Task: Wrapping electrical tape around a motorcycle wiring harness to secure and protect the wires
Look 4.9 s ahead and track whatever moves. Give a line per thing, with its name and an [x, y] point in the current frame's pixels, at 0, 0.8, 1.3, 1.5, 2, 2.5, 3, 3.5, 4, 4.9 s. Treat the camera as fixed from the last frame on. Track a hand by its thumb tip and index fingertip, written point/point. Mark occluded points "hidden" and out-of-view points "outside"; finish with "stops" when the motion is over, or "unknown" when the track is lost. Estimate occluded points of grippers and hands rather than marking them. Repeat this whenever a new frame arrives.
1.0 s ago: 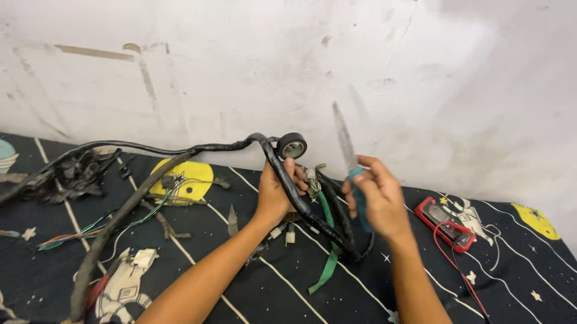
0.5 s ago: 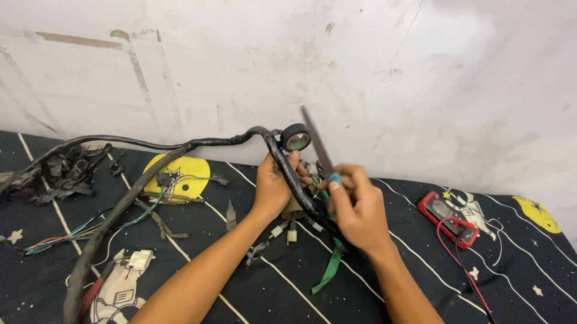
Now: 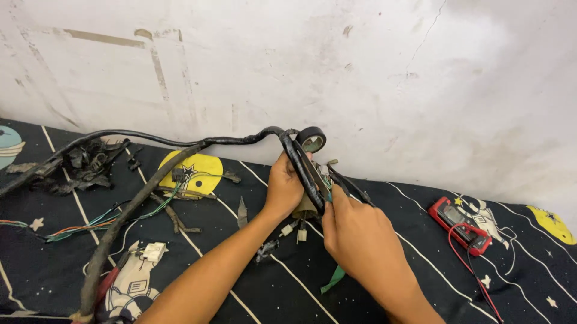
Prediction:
roll of black electrical tape: [311, 140] [323, 151] [305, 170] [268, 186] [265, 196] stops
blue-handled knife: [320, 184] [314, 187] [377, 149] [373, 156] [374, 186] [385, 206] stops
scraps of old black tape: [252, 232] [252, 232] [252, 232] [252, 232] [252, 232] [252, 232] [252, 232] [221, 231] [197, 198] [115, 173]
left hand: [310, 157]/[309, 160] [306, 161]/[309, 154] [305, 166]/[295, 176] [269, 179]/[255, 198] [262, 165]/[275, 157] [270, 160]/[289, 152] [271, 161]/[288, 154] [272, 159]/[290, 153] stops
right hand: [330, 211]/[333, 204] [323, 205]/[337, 221] [380, 161]/[374, 154] [374, 163]/[370, 160] [374, 193]/[374, 190] [379, 204]/[388, 207] [299, 226]/[302, 227] [228, 238]/[228, 229] [204, 204]/[205, 200] [131, 169]/[120, 154]

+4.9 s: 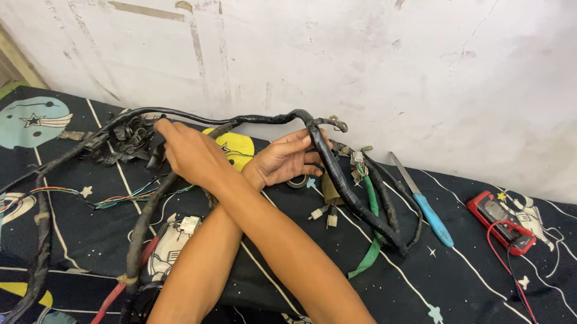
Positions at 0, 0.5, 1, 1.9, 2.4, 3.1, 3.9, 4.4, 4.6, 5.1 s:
black motorcycle wiring harness: [301, 114] [300, 115] [299, 115] [299, 115] [299, 114] [299, 115] [301, 114] [300, 117] [312, 115] [347, 96]
scraps of old black tape: [157, 148] [164, 141] [164, 142] [151, 135] [168, 139] [167, 143] [165, 152] stops
left hand: [310, 139]/[327, 136] [309, 140]/[327, 137] [309, 140]/[327, 137] [309, 141]/[326, 137] [308, 141]/[326, 137] [309, 141]/[327, 137] [309, 140]/[328, 130] [310, 137]/[325, 129] [296, 117]/[323, 122] [280, 124]/[272, 123]
right hand: [171, 145]/[161, 130] [166, 143]/[166, 114] [172, 151]/[172, 132] [162, 140]/[168, 133] [167, 146]/[180, 126] [176, 142]/[163, 132] [212, 197]/[205, 174] [327, 181]/[333, 162] [358, 176]/[356, 154] [407, 163]/[403, 144]

